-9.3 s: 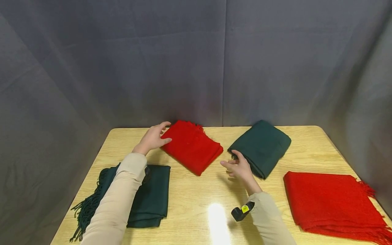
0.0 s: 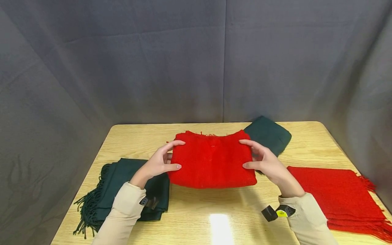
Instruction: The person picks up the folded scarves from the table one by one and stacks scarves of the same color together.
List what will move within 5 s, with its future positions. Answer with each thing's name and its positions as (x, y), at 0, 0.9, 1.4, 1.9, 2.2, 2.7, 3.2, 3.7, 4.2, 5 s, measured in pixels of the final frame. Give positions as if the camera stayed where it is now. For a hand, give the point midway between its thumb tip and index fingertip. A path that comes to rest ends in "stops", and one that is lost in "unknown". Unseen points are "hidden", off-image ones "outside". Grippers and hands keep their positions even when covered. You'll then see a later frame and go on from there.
folded red scarf: (212, 161) (219, 176) (223, 188) (225, 195) (226, 199) stops
left hand: (185, 154) (190, 169) (194, 179) (197, 186) (199, 190) (198, 192) (195, 191) (202, 184) (227, 179) (253, 171)
right hand: (239, 152) (246, 167) (249, 177) (251, 183) (250, 188) (252, 190) (256, 189) (271, 186) (288, 183) (312, 176)

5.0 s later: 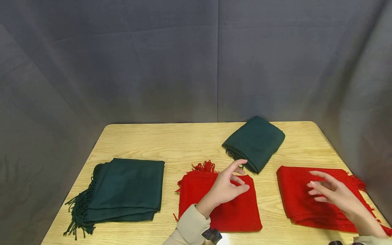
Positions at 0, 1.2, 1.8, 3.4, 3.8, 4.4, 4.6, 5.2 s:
left hand: (246, 171) (261, 173) (265, 172) (291, 186) (290, 186) (293, 192) stops
right hand: (304, 175) (335, 175) (342, 179) (332, 178) (332, 179) (331, 179) (332, 181) (333, 183)

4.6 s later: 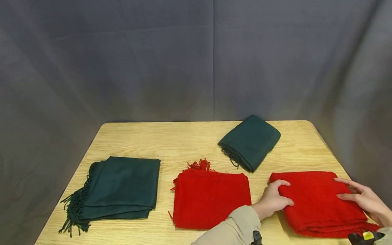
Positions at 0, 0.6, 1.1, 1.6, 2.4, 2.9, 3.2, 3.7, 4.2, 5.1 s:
folded red scarf: (315, 202) (314, 203) (316, 202) (319, 201) (316, 197) (312, 194) (310, 194) (303, 192) (297, 190) (284, 190)
left hand: (288, 191) (285, 191) (286, 190) (286, 187) (282, 183) (276, 179) (272, 179) (266, 178) (259, 176) (247, 175)
right hand: (326, 179) (327, 181) (330, 181) (333, 181) (334, 179) (332, 178) (331, 177) (326, 175) (322, 173) (311, 172)

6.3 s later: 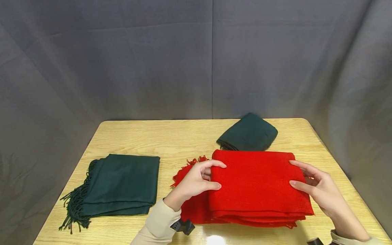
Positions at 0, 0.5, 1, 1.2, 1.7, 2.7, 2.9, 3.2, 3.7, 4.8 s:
folded red scarf: (257, 185) (244, 184) (231, 183) (226, 184) (217, 186) (214, 189) stops
left hand: (223, 173) (212, 171) (201, 171) (197, 171) (190, 174) (187, 179) (187, 179) (185, 178) (182, 178) (189, 178)
right hand: (285, 167) (272, 166) (257, 165) (252, 165) (242, 168) (237, 175) (237, 176) (241, 175) (245, 179) (238, 177)

